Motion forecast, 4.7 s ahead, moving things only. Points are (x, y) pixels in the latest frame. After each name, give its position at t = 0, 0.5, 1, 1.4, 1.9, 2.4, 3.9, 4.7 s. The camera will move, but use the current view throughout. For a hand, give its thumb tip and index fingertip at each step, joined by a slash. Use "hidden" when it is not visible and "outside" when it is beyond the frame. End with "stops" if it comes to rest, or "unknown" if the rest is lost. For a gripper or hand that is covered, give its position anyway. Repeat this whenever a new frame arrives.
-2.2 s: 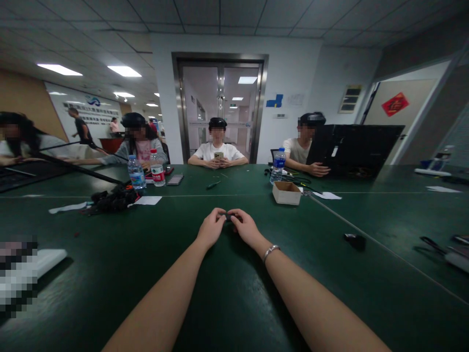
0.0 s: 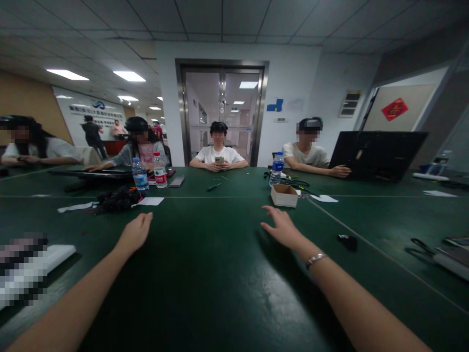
small black gadget with silver tip: hidden (106, 236) (100, 240) (95, 243) (89, 247) stops
small black gadget with silver tip: (347, 242) (335, 236) (276, 230) (218, 228) (222, 227) (225, 222) (230, 220) (230, 217)
left hand: (152, 216)/(151, 222) (117, 234)/(110, 240) unknown
right hand: (264, 223)/(263, 208) (330, 235)/(330, 234) (275, 230)/(271, 230) (222, 229)/(216, 226) (226, 229)/(219, 226) (233, 227)/(226, 221) (231, 225)/(229, 219) (232, 223)/(230, 216)

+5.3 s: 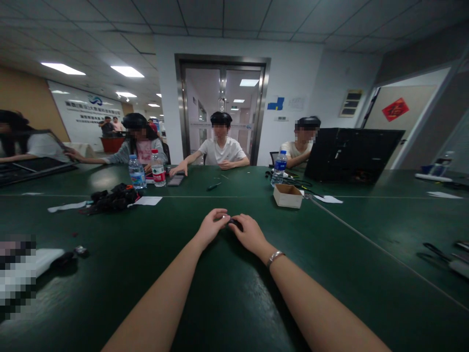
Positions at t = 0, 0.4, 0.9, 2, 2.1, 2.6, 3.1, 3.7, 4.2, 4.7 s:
left hand: (229, 218)/(228, 214) (229, 219)/(227, 215) (229, 221)/(229, 219) (229, 221)/(229, 221) (229, 223)/(228, 217) (228, 219)/(228, 217) (227, 218)/(227, 222) (227, 220)/(226, 227) (226, 219)/(225, 228) (228, 221)/(227, 223)

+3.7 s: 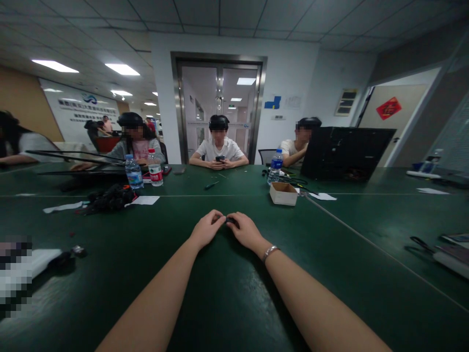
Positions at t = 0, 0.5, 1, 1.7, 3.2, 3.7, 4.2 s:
small black gadget with silver tip: (74, 253) (74, 253) (74, 253) (74, 253) (74, 253) (96, 244) (112, 238)
small black gadget with silver tip: (230, 221) (228, 222) (228, 220) (229, 220) (241, 224) (340, 230) (339, 232)
right hand: (228, 224)/(225, 220) (227, 225)/(225, 221) (229, 224)/(226, 219) (230, 224)/(228, 219) (236, 230)/(238, 223) (337, 227)/(335, 233) (330, 230)/(335, 235)

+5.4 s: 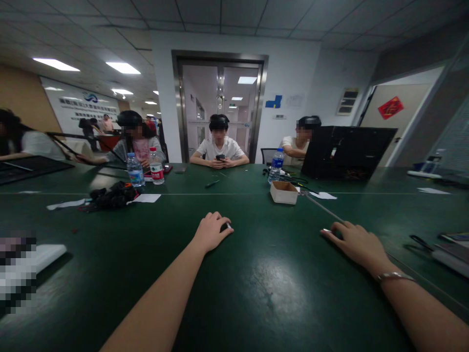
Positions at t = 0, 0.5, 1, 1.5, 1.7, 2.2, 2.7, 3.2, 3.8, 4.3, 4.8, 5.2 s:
small black gadget with silver tip: (227, 226) (223, 219) (220, 214) (223, 214) (226, 215) stops
left hand: (234, 229)/(232, 223) (233, 218)/(232, 218) (214, 203)/(221, 204) (216, 206)/(220, 210) (219, 208)/(223, 214) (219, 208)/(222, 215) (221, 209)/(220, 209) (221, 208)/(218, 214) (222, 210)/(220, 213) (221, 209)/(219, 214) (222, 211)/(219, 206) (223, 210)/(220, 213)
right hand: (323, 230)/(332, 234) (302, 218)/(305, 206) (214, 218)/(220, 215) (226, 221)/(226, 215) (227, 221)/(226, 215) (228, 220)/(226, 213) (228, 218)/(226, 212) (228, 219)/(226, 212) (227, 220)/(225, 212) (227, 219)/(223, 213) (227, 215)/(224, 212) (228, 215)/(225, 212)

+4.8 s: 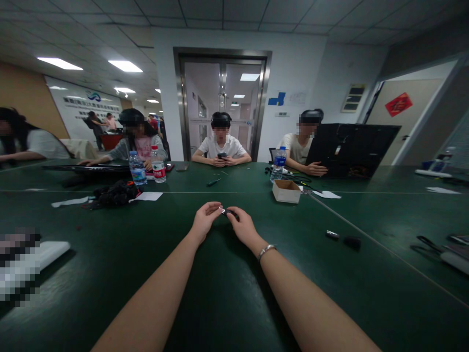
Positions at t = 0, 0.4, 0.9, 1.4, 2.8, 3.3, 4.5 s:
left hand: (223, 210)/(220, 204) (225, 209)/(222, 211) (221, 206)/(217, 218) (224, 208)/(221, 211) (222, 209)/(221, 208) (224, 212)/(222, 207) (221, 207)/(219, 217)

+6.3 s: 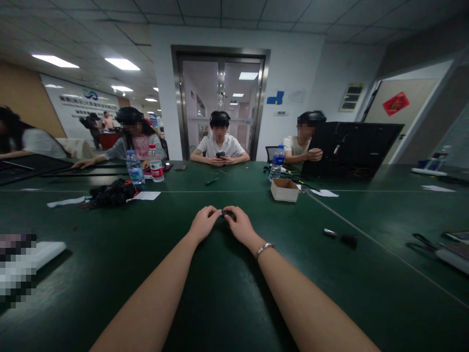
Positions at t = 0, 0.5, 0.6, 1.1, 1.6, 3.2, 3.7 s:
small black gadget with silver tip: (226, 213) (226, 212) (226, 212) (227, 212) (225, 213) (88, 240) hidden
small black gadget with silver tip: (339, 237) (339, 237) (339, 237) (339, 237) (339, 237) (336, 232) (308, 228)
left hand: (220, 209)/(219, 217) (221, 210)/(220, 214) (220, 210)/(219, 217) (221, 210)/(220, 215) (219, 207)/(219, 215) (90, 245)/(94, 242) unknown
right hand: (227, 216)/(223, 212) (227, 215)/(223, 211) (226, 215)/(223, 211) (227, 214)/(223, 211) (226, 215)/(223, 211) (330, 233)/(327, 224) (302, 228)/(300, 228)

